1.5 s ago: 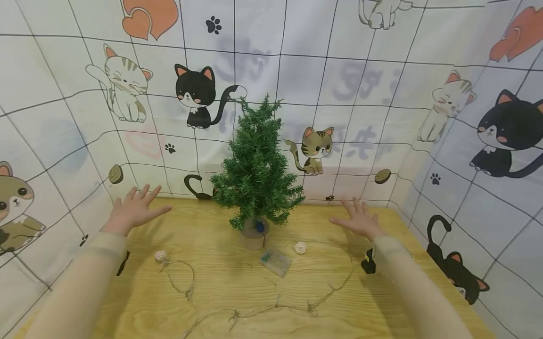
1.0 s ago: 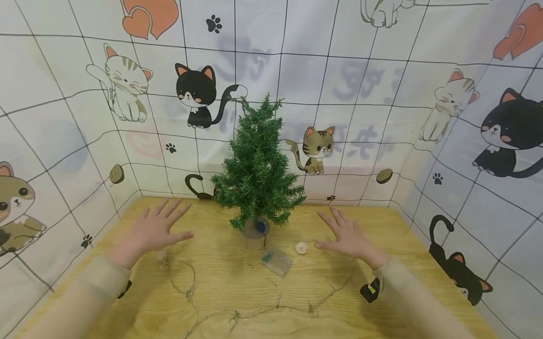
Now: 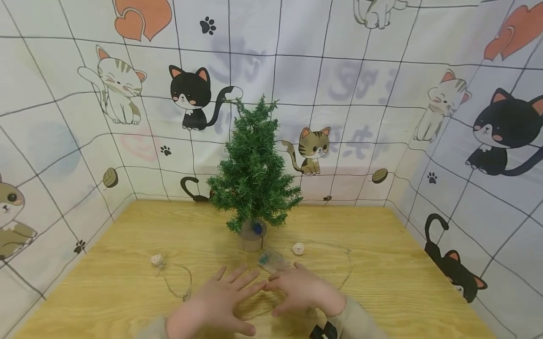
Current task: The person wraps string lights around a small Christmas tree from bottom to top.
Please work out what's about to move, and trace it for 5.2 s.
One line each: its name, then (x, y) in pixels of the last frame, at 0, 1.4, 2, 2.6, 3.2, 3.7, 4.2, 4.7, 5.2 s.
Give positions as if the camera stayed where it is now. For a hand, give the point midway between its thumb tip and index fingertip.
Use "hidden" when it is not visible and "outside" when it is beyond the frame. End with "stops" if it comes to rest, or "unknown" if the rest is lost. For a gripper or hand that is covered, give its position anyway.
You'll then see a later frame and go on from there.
string lights with white balls: (260, 315) (253, 287) (245, 250) (250, 244) (257, 251) (259, 266) (259, 270) (253, 264) (232, 241)
left hand: (265, 304) (242, 293) (224, 252) (214, 245) (230, 256) (257, 268) (270, 269) (250, 271) (202, 236)
right hand: (269, 301) (265, 306) (273, 261) (283, 252) (291, 252) (285, 252) (268, 268) (273, 265) (274, 255)

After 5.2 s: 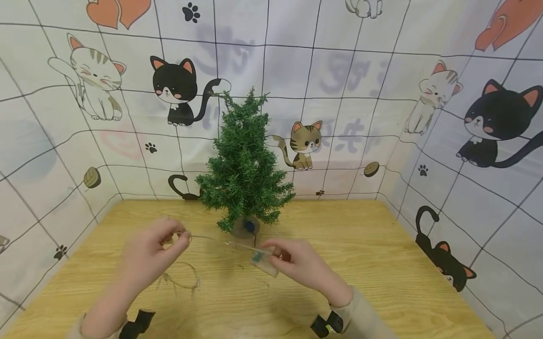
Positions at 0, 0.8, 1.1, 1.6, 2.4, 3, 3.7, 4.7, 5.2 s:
string lights with white balls: (224, 242) (235, 289) (248, 277) (231, 267) (211, 214) (218, 187) (219, 170) (238, 158) (247, 157)
left hand: (191, 238) (219, 283) (257, 271) (232, 277) (183, 223) (190, 188) (181, 165) (233, 154) (228, 147)
right hand: (268, 255) (268, 259) (258, 262) (249, 265) (257, 222) (264, 198) (280, 190) (297, 189) (296, 185)

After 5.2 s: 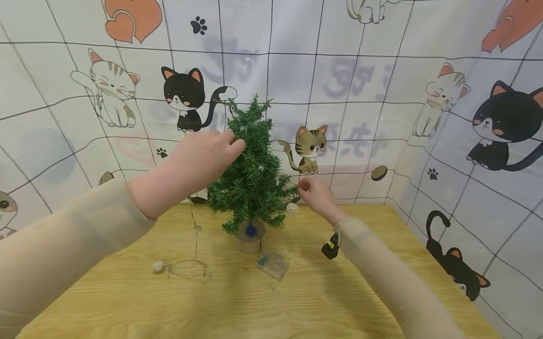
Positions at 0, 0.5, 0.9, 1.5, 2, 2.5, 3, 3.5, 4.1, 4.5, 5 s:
string lights with white balls: (251, 161) (253, 161) (256, 162) (252, 155) (243, 156) (231, 168) (233, 168) (231, 140) (233, 96) (236, 85) (244, 85)
left hand: (230, 151) (235, 149) (243, 150) (246, 156) (234, 173) (209, 201) (182, 197) (152, 154) (155, 77) (171, 72) (189, 76)
right hand: (300, 189) (305, 177) (279, 153) (260, 159) (273, 137) (280, 138) (297, 139) (309, 137) (304, 134) (307, 129) (310, 129)

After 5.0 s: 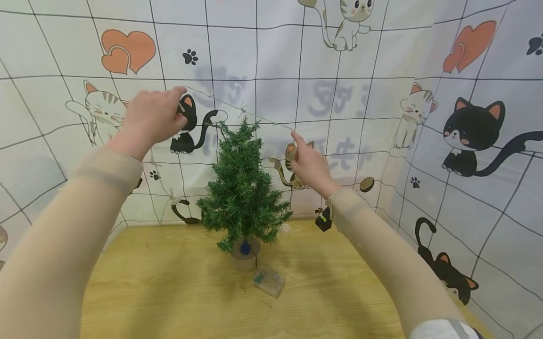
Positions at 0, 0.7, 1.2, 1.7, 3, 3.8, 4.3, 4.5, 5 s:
string lights with white balls: (234, 107) (220, 127) (204, 151) (188, 161) (160, 173) (157, 180) (144, 191) (136, 191) (135, 203)
left hand: (183, 101) (188, 127) (169, 157) (143, 168) (98, 181) (86, 193) (99, 195) (102, 197) (116, 206)
right hand: (297, 145) (294, 162) (291, 178) (281, 185) (283, 175) (219, 176) (167, 210) (160, 218) (160, 221)

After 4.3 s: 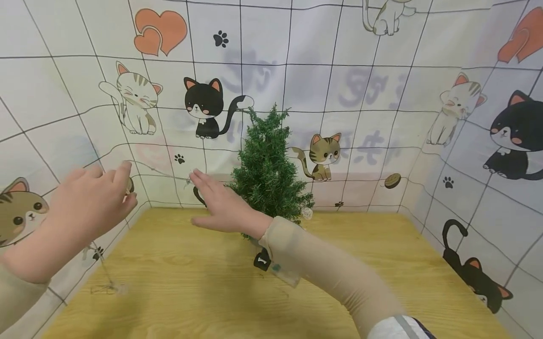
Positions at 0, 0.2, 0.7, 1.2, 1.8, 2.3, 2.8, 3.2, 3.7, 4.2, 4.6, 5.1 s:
string lights with white balls: (174, 176) (168, 176) (168, 187) (181, 188) (190, 171) (194, 166) (203, 176) (226, 194) (243, 197) (235, 195) (224, 195) (223, 197)
left hand: (133, 177) (136, 180) (150, 190) (155, 193) (162, 184) (164, 183) (174, 189) (195, 200) (218, 211) (210, 208) (200, 204) (197, 194)
right hand: (194, 195) (187, 203) (187, 207) (212, 206) (220, 180) (223, 174) (233, 180) (254, 201) (271, 202) (258, 201) (242, 202) (245, 203)

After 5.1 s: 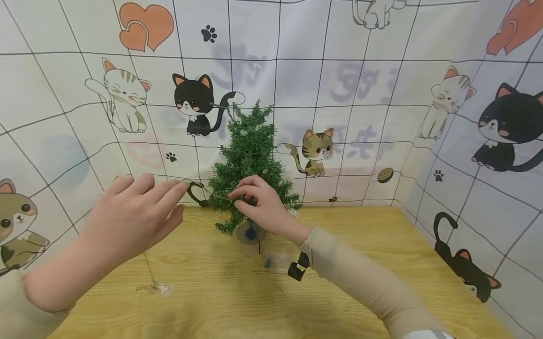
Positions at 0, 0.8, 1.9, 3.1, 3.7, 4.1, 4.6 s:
string lights with white balls: (212, 195) (236, 189) (229, 185) (229, 193) (234, 193) (239, 190) (248, 181)
left hand: (184, 193) (232, 197) (195, 192) (182, 185) (194, 183) (217, 164) (251, 144)
right hand: (236, 200) (235, 185) (273, 185) (277, 204) (280, 209) (287, 190) (267, 151)

